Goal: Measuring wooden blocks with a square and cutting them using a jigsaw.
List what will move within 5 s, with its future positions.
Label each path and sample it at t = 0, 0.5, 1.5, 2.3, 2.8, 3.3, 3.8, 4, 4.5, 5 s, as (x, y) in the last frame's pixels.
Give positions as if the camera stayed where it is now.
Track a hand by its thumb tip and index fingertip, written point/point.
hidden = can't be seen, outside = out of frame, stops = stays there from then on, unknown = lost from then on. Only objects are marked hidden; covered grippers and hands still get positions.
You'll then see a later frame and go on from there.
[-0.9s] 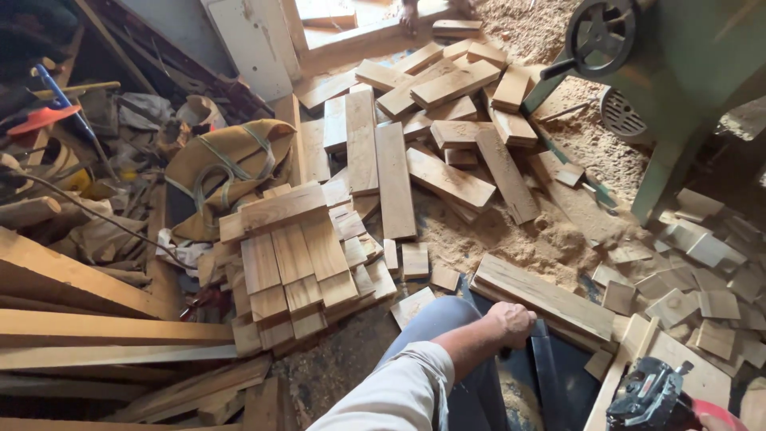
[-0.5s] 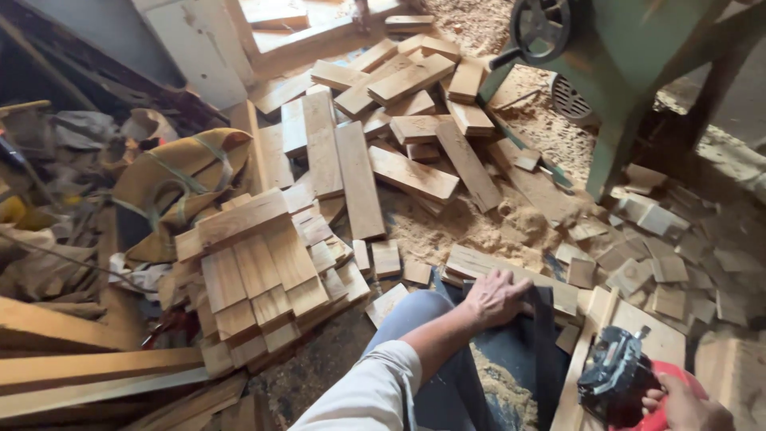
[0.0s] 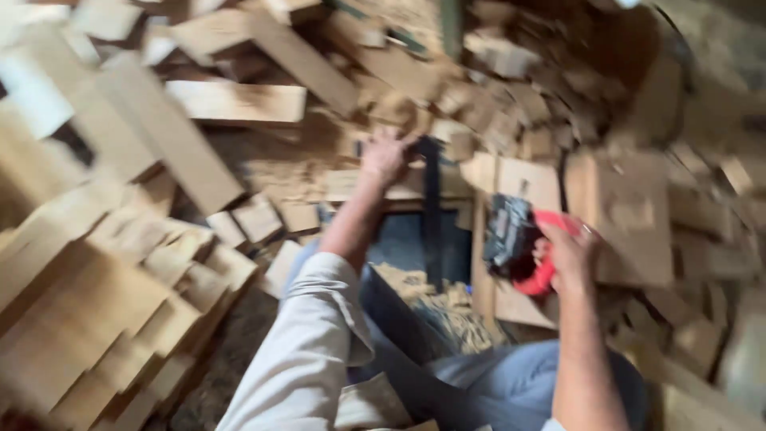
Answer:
dark metal try square: (432, 186) (418, 193) (417, 204) (413, 206) stops
red power saw with wooden base plate: (524, 243) (526, 234) (475, 221) (457, 213) (454, 208) (452, 206) (452, 205) (452, 203) (448, 196) (443, 186)
left hand: (409, 156)/(412, 138) (411, 154)/(402, 134) (414, 156)/(390, 154) (410, 157)/(385, 158) stops
right hand: (545, 222)/(549, 220) (540, 223)/(542, 224) (502, 231)/(507, 227) (486, 228)/(489, 225) (485, 225)/(487, 222) (484, 222)/(485, 220) (484, 219)/(487, 216) (484, 218)/(487, 215) (482, 207)/(485, 204) (481, 193)/(481, 188)

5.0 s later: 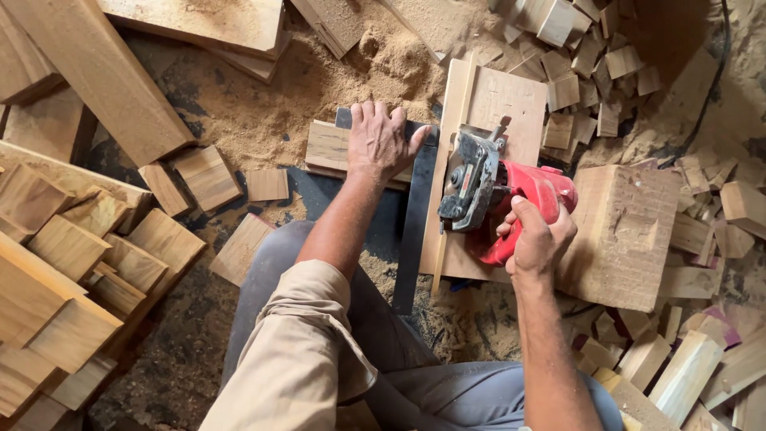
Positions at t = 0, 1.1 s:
red power saw with wooden base plate: (497, 192) (520, 158)
right hand: (520, 196)/(520, 190) (555, 153)/(559, 139)

